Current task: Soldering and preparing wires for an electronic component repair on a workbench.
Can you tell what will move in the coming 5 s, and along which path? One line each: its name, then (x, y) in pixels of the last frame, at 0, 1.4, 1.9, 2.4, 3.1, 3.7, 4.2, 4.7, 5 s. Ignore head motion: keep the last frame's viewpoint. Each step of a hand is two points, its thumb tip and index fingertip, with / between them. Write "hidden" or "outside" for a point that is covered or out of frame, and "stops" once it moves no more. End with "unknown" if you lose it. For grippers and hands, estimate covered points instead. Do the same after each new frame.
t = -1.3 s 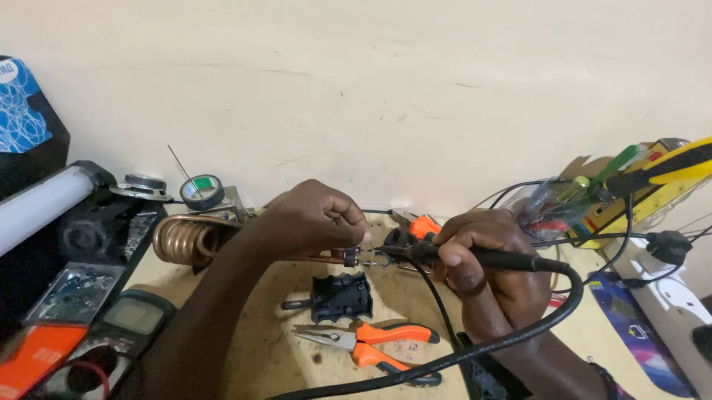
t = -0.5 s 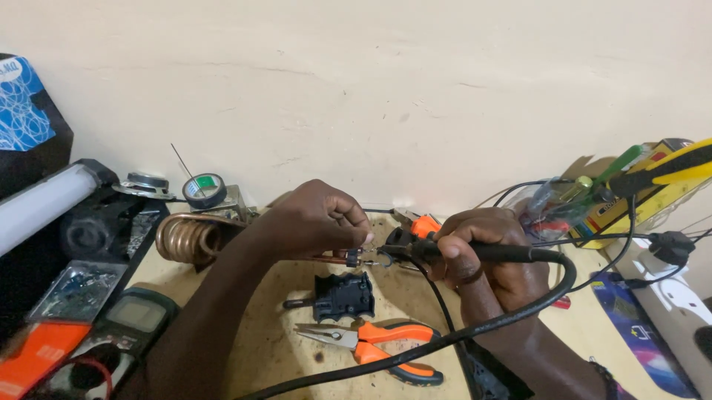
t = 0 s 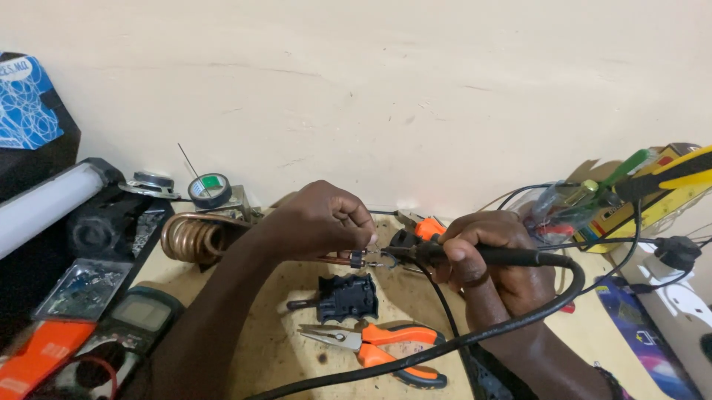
black soldering iron: (478, 256) (504, 255) (490, 257) (489, 254) (484, 252) (483, 252) (498, 266) (487, 253) (463, 235)
right hand: (457, 242)/(440, 274) (494, 240)/(469, 264) (474, 240)/(453, 276) (466, 236)/(446, 275) (460, 234)/(441, 271) (462, 241)/(451, 244) (499, 254)/(495, 259) (457, 246)/(476, 230) (456, 247)/(482, 214)

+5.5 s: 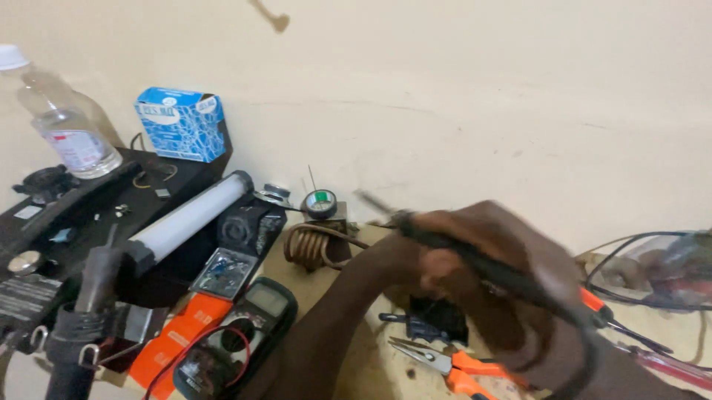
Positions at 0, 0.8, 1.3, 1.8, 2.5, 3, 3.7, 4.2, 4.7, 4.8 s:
black soldering iron: (462, 253) (215, 253) (231, 253) stops
copper coil immersion heater: (315, 246) (315, 246) (317, 239) (325, 235) stops
metal tweezers: hidden hidden hidden hidden hidden hidden hidden (526, 254) (504, 275) (503, 275)
left hand: (441, 288)/(441, 266) (448, 263)/(433, 268) (460, 254)/(460, 252) (468, 247)/(461, 250) (460, 239)/(458, 248) (462, 238)/(458, 248) (467, 244)/(460, 255) (467, 243)/(462, 254) (469, 246)/(463, 255) (471, 248)/(464, 254)
right hand: (436, 259)/(416, 229) (254, 257)/(229, 242) (498, 287)/(493, 271) (502, 288)/(493, 283) (594, 259)/(580, 264) (640, 324)/(639, 340) (659, 299)/(647, 298) (550, 268)/(537, 269) (509, 278)/(513, 269) (507, 280)/(511, 267)

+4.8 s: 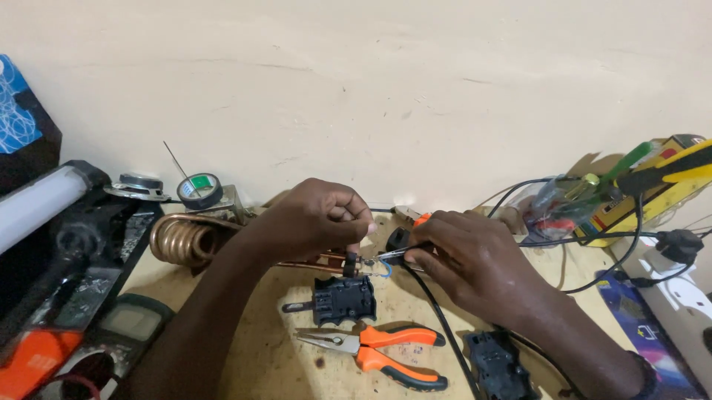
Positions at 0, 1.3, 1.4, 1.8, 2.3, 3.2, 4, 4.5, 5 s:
metal tweezers: (403, 252) (404, 250) (404, 250) (403, 252) (425, 234) (404, 265) (409, 271) (399, 270) (396, 274)
black power cord with blue wire end: (438, 312) (438, 312) (438, 312) (439, 312) (441, 312) (427, 330) (425, 328) (416, 322) (413, 323)
left hand: (371, 228)/(366, 235) (372, 226)/(367, 235) (373, 226)/(368, 233) (372, 227)/(371, 235) (384, 206)/(385, 207) (386, 224)/(380, 241) (378, 207)/(374, 221) (382, 207)/(378, 223) (383, 211)/(382, 222)
right hand: (407, 257)/(410, 242) (408, 256)/(414, 247) (410, 256)/(409, 243) (410, 256)/(410, 246) (424, 241)/(427, 234) (401, 272)/(395, 264) (399, 281)/(382, 271) (404, 277)/(394, 269) (402, 282)/(402, 268)

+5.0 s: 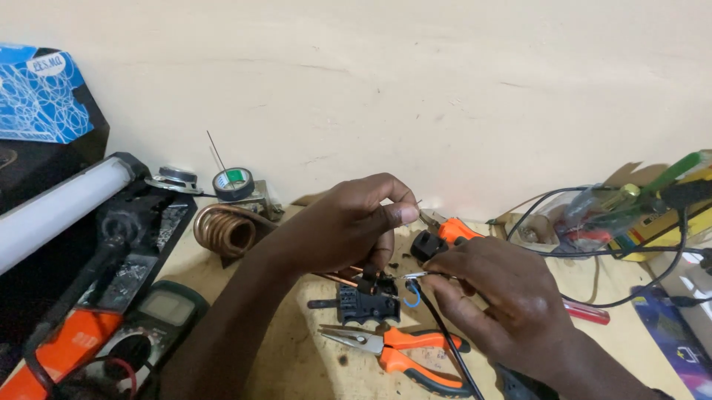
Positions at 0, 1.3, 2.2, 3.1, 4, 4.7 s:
metal tweezers: (425, 274) (426, 270) (423, 270) (440, 250) (438, 254) (440, 240)
black power cord with blue wire end: (441, 324) (441, 324) (459, 328) (457, 318) (459, 332) (460, 328)
short piece of solder wire: (419, 201) (421, 199) (426, 198) (419, 188) stops
left hand: (413, 211)/(410, 223) (415, 208)/(412, 218) (421, 213)/(422, 209) (415, 196)/(416, 205) (418, 200)/(415, 200) (420, 198)/(419, 207)
right hand: (431, 282)/(431, 269) (430, 279)/(436, 265) (427, 273)/(427, 271) (427, 257)/(427, 271) (418, 273)/(420, 271) (422, 248)/(408, 261)

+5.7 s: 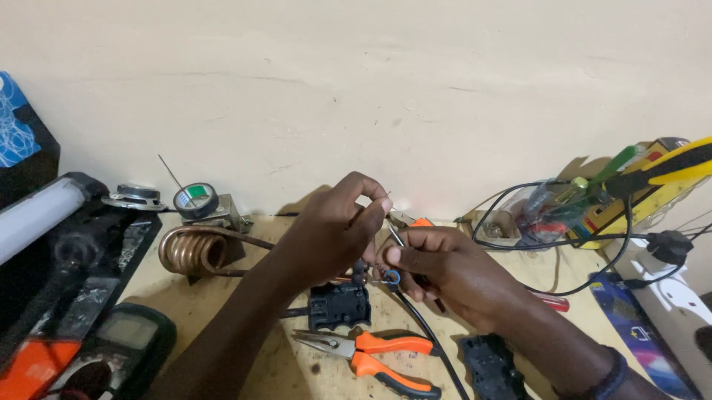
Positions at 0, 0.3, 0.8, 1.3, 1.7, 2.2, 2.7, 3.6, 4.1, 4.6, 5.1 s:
black soldering iron: (51, 291) (51, 291) (51, 291) (51, 291) (51, 291) (51, 291) (51, 291) (51, 291) (10, 338) (95, 351) (369, 202)
copper coil immersion heater: (198, 251) (196, 252) (200, 252) (205, 253) (202, 258) (202, 266) (201, 276) (158, 281) stops
metal tweezers: (397, 237) (401, 247) (404, 247) (414, 252) (413, 233) (406, 248) (413, 240) (362, 306) (374, 310) (385, 315) (397, 320)
black power cord with blue wire end: (424, 326) (423, 324) (431, 325) (453, 326) (449, 321) (454, 330) (451, 328) (414, 315) stops
left hand: (386, 205)/(385, 209) (382, 203)/(383, 209) (384, 206)/(384, 213) (381, 210)/(388, 208) (375, 213)/(379, 210) (376, 207)/(375, 220) (323, 222)/(337, 225) (351, 258)/(351, 278) (357, 263)/(357, 268) (361, 256)/(369, 258) (363, 236)/(355, 204)
right hand: (389, 248)/(371, 263) (392, 267)/(379, 265) (397, 263)/(382, 265) (393, 270)/(384, 265) (403, 249)/(395, 245) (394, 257)/(398, 275) (401, 250)/(402, 263) (371, 314)/(350, 292) (65, 339)/outside (35, 387)/(54, 370) (404, 218)/(349, 179)

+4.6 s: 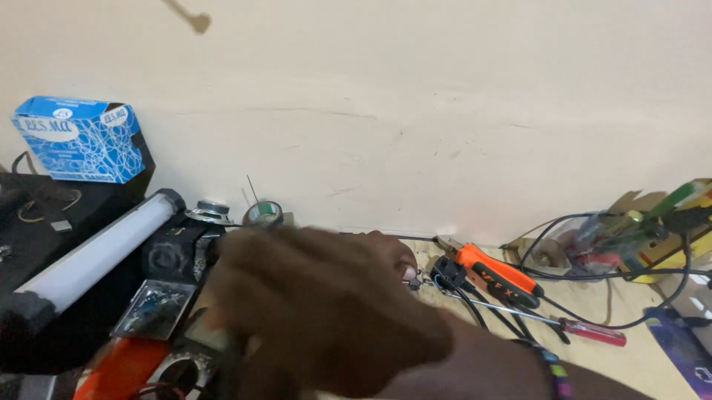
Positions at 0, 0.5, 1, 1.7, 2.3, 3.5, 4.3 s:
black soldering iron: (236, 333) (434, 221) (442, 230) (437, 227) (419, 232) hidden hidden
solder reel with green label: (264, 216) (264, 216) (264, 216) (263, 207) (457, 178) (268, 218) (269, 217)
left hand: (412, 271)/(417, 274) (437, 251)/(426, 222) (451, 249)/(435, 212) (424, 229)/(423, 231) (452, 236)/(445, 235) (402, 249)/(407, 240) (410, 273)/(413, 247)
right hand: (211, 355)/(218, 344) (466, 237)/(421, 201) (476, 261)/(430, 220) (256, 199)/(261, 198) (494, 163)/(463, 165) (236, 176)/(231, 187) (248, 188)/(252, 188)

